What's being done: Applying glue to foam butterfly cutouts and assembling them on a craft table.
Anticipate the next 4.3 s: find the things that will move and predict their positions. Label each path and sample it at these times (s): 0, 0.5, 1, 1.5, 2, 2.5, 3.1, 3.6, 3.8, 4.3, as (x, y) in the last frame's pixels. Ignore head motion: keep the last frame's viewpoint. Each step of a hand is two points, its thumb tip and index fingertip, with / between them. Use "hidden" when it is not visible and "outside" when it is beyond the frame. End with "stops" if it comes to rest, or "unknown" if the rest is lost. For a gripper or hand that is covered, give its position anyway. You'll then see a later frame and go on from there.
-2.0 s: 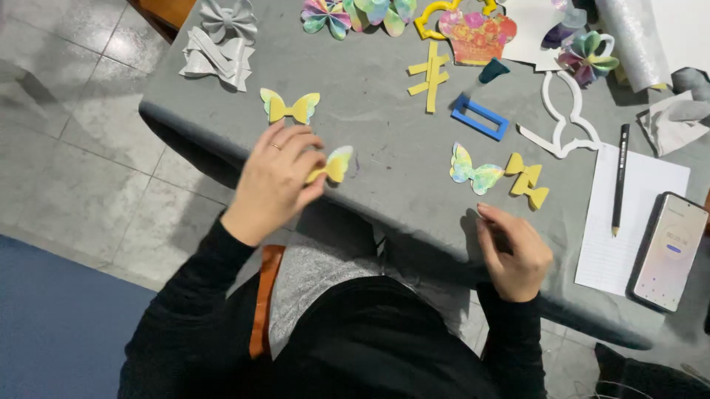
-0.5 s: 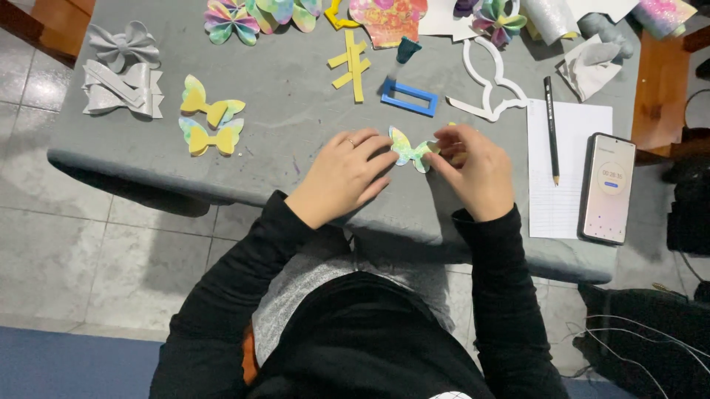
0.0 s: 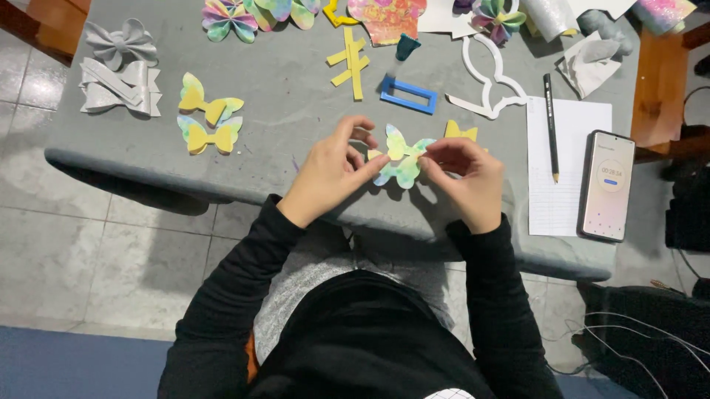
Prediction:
teal glue tube: (403, 53) (403, 53) (407, 50) (482, 139) (517, 176) (427, 177) (421, 175) (420, 177) (421, 176) (427, 177)
left hand: (384, 163)/(372, 127) (381, 125)/(367, 111) (401, 70)/(388, 66) (379, 106)/(375, 88) (392, 236)/(390, 206) (412, 237)/(405, 195) stops
right hand: (417, 162)/(429, 146) (428, 97)/(439, 71) (413, 33)/(417, 39) (508, 128)/(493, 131) (529, 174)/(522, 166) (424, 174)/(427, 175) (415, 172)/(418, 174) (414, 175)/(417, 175) (413, 175)/(417, 177) (421, 173)/(424, 177)

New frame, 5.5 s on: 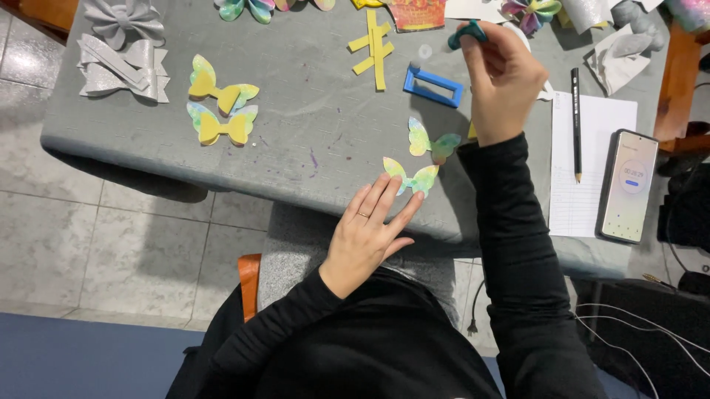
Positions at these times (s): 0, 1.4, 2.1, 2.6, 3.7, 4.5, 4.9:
small yellow foam bow: hidden (493, 150) (433, 170) (421, 168) (409, 175) (413, 174) hidden
teal glue tube: (465, 35) (438, 30) stops
left hand: (411, 239)/(421, 194) (397, 204)/(404, 186) (411, 180)/(422, 162) (399, 176)/(405, 163) (391, 185)/(395, 177) (407, 210)/(409, 177) (388, 248)/(409, 179)
right hand: (467, 37)/(469, 25) (497, 169)/(513, 147) (435, 186)/(444, 177) (428, 182)/(429, 170) (420, 191)/(418, 179) (428, 187)/(419, 181) (407, 227)/(420, 181)

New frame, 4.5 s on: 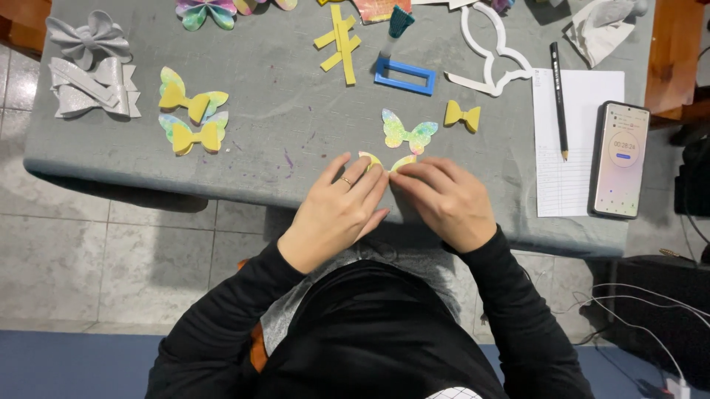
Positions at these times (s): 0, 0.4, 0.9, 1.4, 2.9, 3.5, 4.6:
left hand: (388, 208)/(385, 175) (375, 247)/(386, 177) (374, 198)/(388, 176) (374, 192)/(389, 177) (365, 212)/(384, 174) (363, 218)/(385, 177) (361, 223)/(386, 177)
right hand: (405, 184)/(396, 178) (390, 224)/(396, 178) (404, 224)/(393, 175) (401, 223)/(393, 175) (395, 219)/(391, 174) stops

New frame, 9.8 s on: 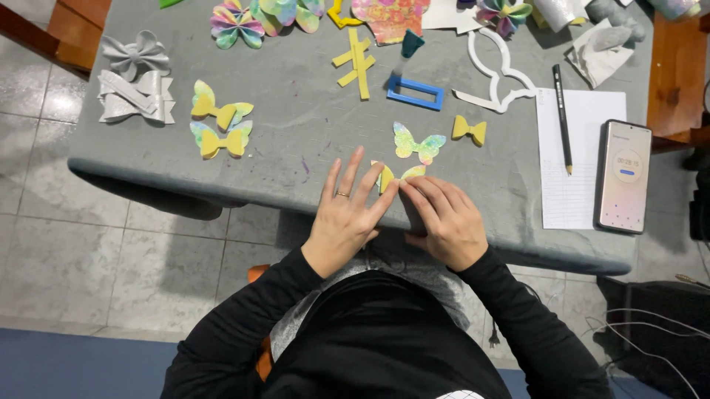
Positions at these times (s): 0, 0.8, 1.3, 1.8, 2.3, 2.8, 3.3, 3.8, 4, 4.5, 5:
left hand: (369, 229)/(396, 184) (371, 224)/(394, 186) (372, 220)/(395, 185) (373, 211)/(396, 185) (368, 207)/(396, 185) (372, 207)/(396, 184) (374, 206)/(394, 185) (374, 212)/(394, 185) (375, 222)/(393, 184) (374, 205)/(388, 184) (389, 193)/(390, 175)
right hand: (402, 229)/(403, 183) (406, 226)/(402, 181) (406, 226)/(402, 182) (405, 227)/(403, 182) (408, 227)/(403, 182) (406, 224)/(403, 181) (409, 230)/(402, 182) (407, 228)/(403, 182) (411, 230)/(400, 181) (397, 234)/(400, 184) (421, 208)/(438, 180)

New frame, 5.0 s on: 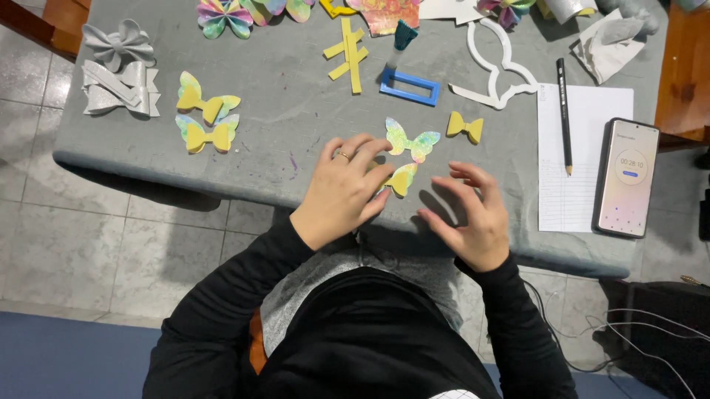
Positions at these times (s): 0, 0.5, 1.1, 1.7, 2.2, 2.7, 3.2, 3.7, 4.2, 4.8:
pastel butterfly cutout with yellow wingtips: (392, 180) (382, 171) (215, 47) (216, 57) stops
pastel butterfly cutout with blue wingtips: (410, 142) (410, 142) (403, 154) (398, 184) stops
small yellow foam bow: (394, 182) (381, 175) (214, 49) (219, 57) stops
teal glue tube: (403, 40) (403, 40) (403, 40) (403, 40) (455, 19) (484, 158) (454, 170) (431, 178) stops
left hand: (387, 189)/(389, 171) (372, 175)/(372, 168) (224, 47)/(210, 36) (408, 67)/(389, 29) (412, 56)/(396, 43) (385, 214)/(388, 182) (403, 237)/(402, 197) (402, 238)/(401, 201) (400, 236)/(402, 198) (397, 233)/(403, 198)
right hand: (420, 206)/(438, 177) (460, 149)/(481, 118) (412, 178)/(413, 151) (416, 34)/outside (476, 1)/outside (499, 153)/(492, 146) (460, 167)/(456, 161) (423, 179)/(425, 178) stops

